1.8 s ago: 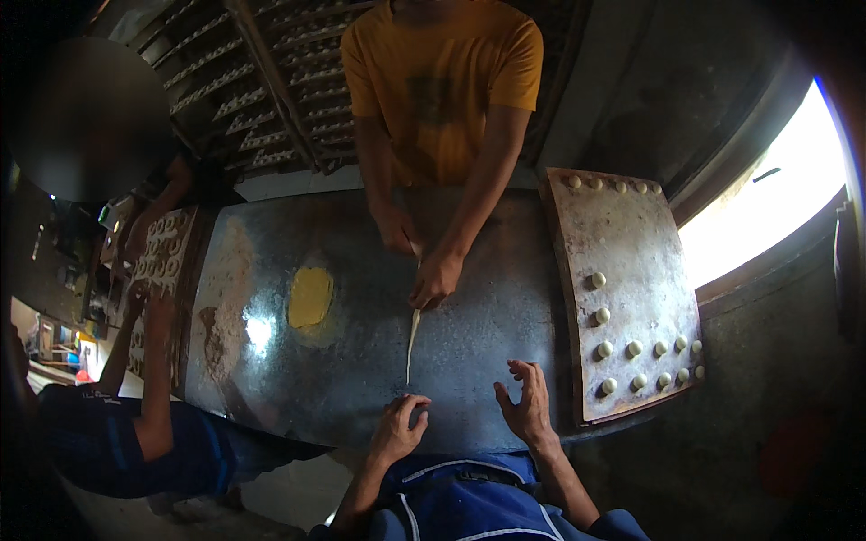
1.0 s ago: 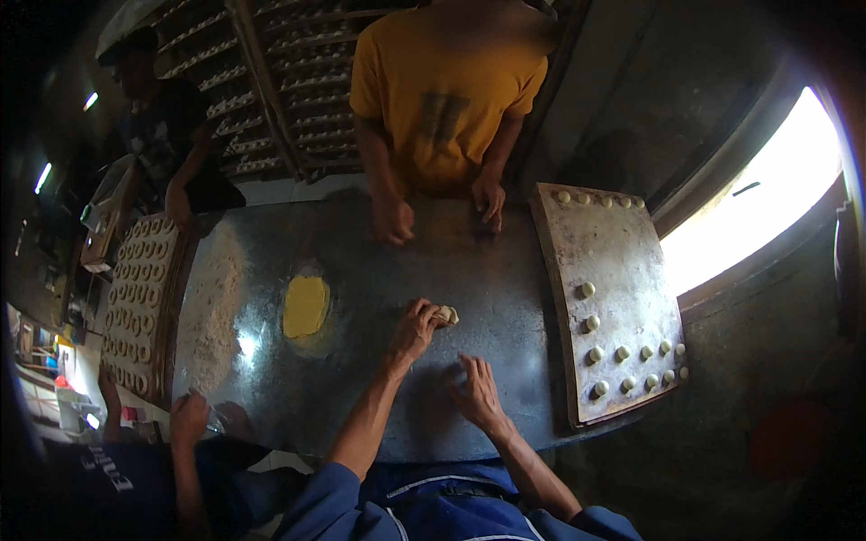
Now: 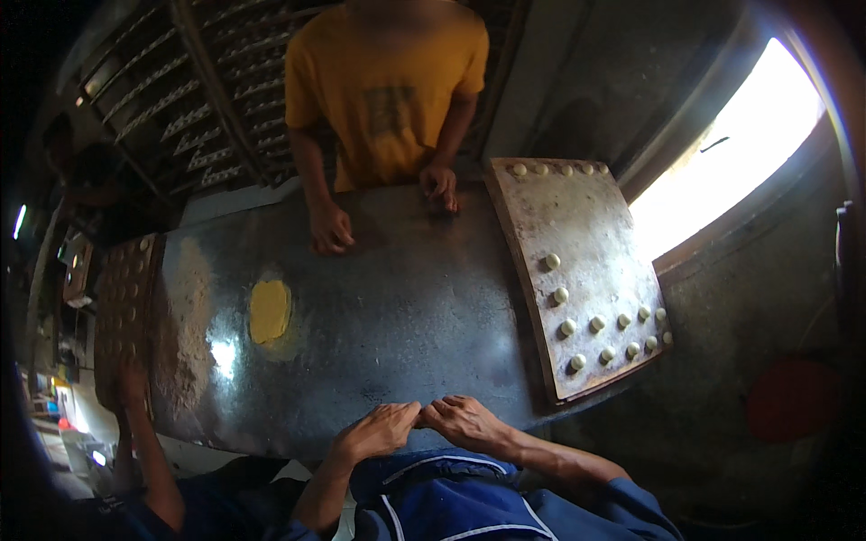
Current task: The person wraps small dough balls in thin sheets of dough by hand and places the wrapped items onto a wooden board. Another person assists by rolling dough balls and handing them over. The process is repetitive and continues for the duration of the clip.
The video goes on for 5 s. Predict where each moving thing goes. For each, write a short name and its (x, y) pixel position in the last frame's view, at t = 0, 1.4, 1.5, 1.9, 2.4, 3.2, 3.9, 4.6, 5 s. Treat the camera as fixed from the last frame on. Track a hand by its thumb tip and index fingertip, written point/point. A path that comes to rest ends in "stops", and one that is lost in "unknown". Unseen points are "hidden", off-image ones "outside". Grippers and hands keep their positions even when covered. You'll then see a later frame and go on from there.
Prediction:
small dough ball: hidden hidden (367, 400) hidden hidden (559, 275) (580, 261) stops
left hand: (413, 420)/(413, 419) (381, 380)/(374, 380) (373, 390)/(365, 386) (352, 379)/(343, 373) (359, 386)/(354, 381) (546, 287)/(568, 263) (545, 385)/(539, 355) (418, 528)/(422, 505) (370, 540)/(342, 515)
right hand: (432, 427)/(423, 408) (442, 401)/(454, 393) (465, 403)/(474, 395) (468, 386)/(478, 375) (455, 390)/(462, 389) (513, 388)/(513, 371) (518, 383)/(489, 366) (368, 317)/(383, 281) (375, 514)/(361, 520)

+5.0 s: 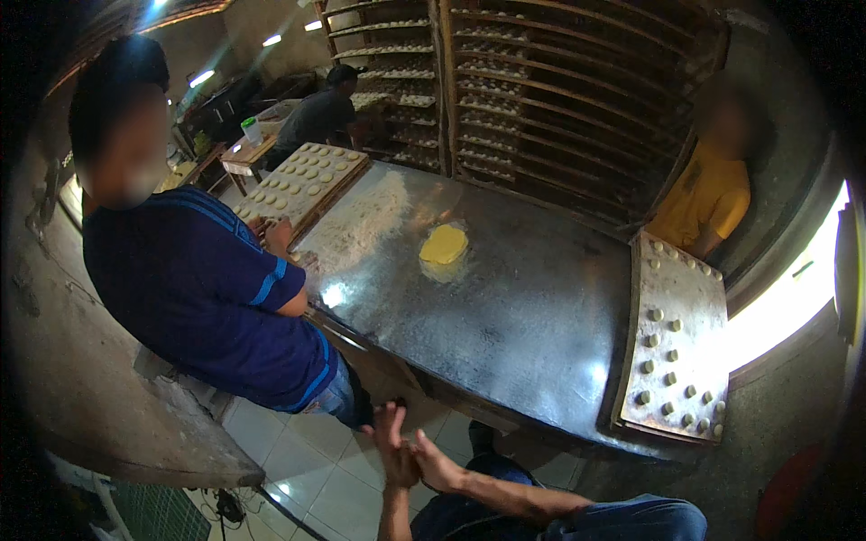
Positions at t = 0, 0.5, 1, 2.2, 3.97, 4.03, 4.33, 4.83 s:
left hand: (401, 441)/(391, 412) (378, 507)/(375, 505) (282, 229)/(282, 214) (378, 497)/(380, 496) (350, 484)/(351, 479) (351, 482)/(351, 478) (345, 470)/(344, 465) (349, 495)/(355, 496)
right hand: (419, 429)/(392, 437) (453, 250)/(465, 230) (518, 272)/(520, 270) (444, 342)/(451, 305) (499, 315)/(519, 291) (529, 289)/(553, 266) (462, 315)/(481, 286) (514, 331)/(534, 307)

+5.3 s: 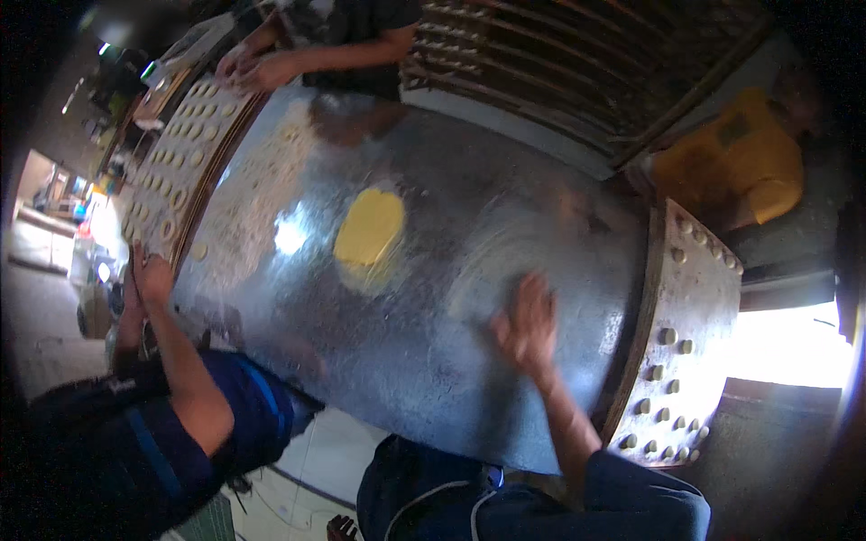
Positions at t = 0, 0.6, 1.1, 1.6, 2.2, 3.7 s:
left hand: (336, 520)/(340, 512) outside/(353, 539) outside (182, 460)/(178, 448) (195, 462)/(201, 466) (130, 283)/(134, 284)
right hand: (487, 314)/(517, 280) (440, 272)/(456, 228) (515, 315)/(523, 285) (203, 437)/(206, 452) (109, 339)/(125, 353) (94, 295)/(100, 299)

